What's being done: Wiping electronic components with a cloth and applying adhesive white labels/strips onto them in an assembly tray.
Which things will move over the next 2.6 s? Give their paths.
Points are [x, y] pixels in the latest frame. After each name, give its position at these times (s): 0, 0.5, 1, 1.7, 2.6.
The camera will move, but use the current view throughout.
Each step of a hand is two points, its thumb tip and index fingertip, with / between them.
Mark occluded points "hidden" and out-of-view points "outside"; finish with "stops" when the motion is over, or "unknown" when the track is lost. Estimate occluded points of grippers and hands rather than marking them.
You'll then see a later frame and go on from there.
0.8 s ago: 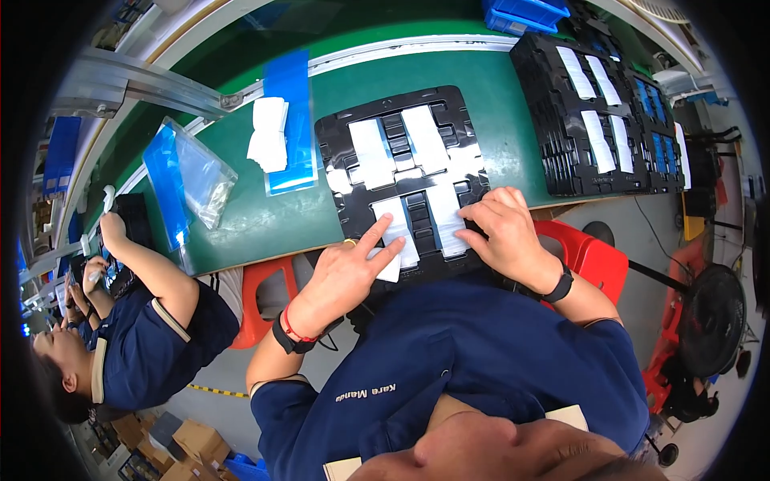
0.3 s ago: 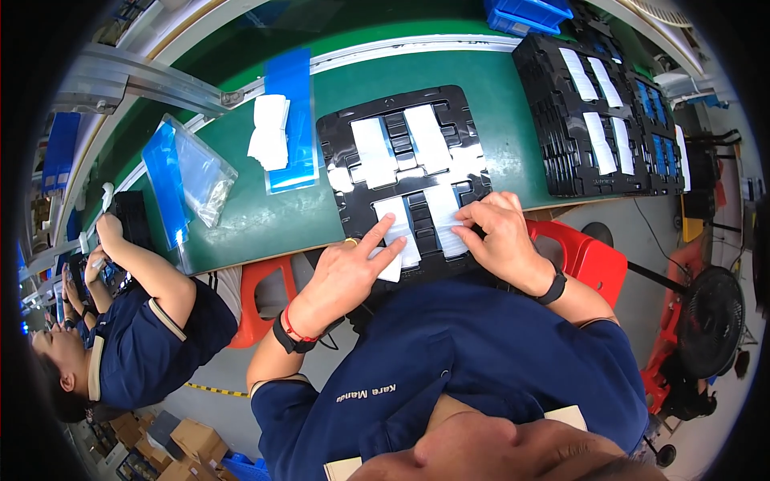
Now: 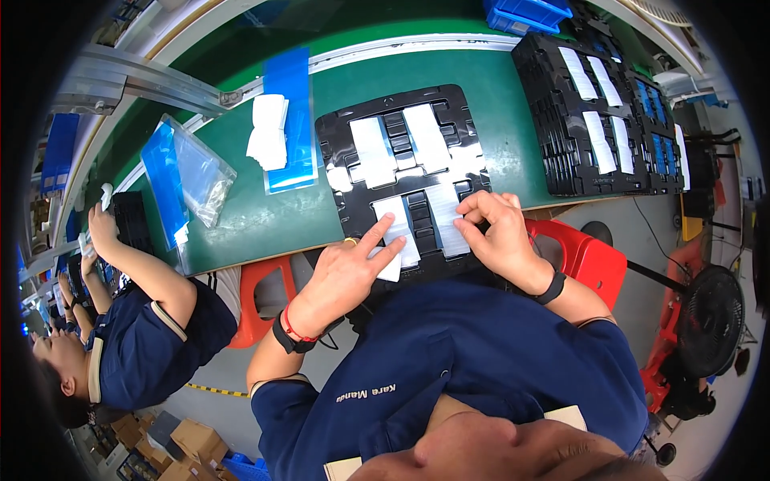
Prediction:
folded white wiping cloth: [389, 269] [389, 269] [390, 269] [368, 237] [316, 205]
right hand: [462, 221]/[464, 216] [459, 221]/[465, 218] [461, 226]/[446, 208] [453, 225]/[443, 181] [459, 198]/[459, 137]

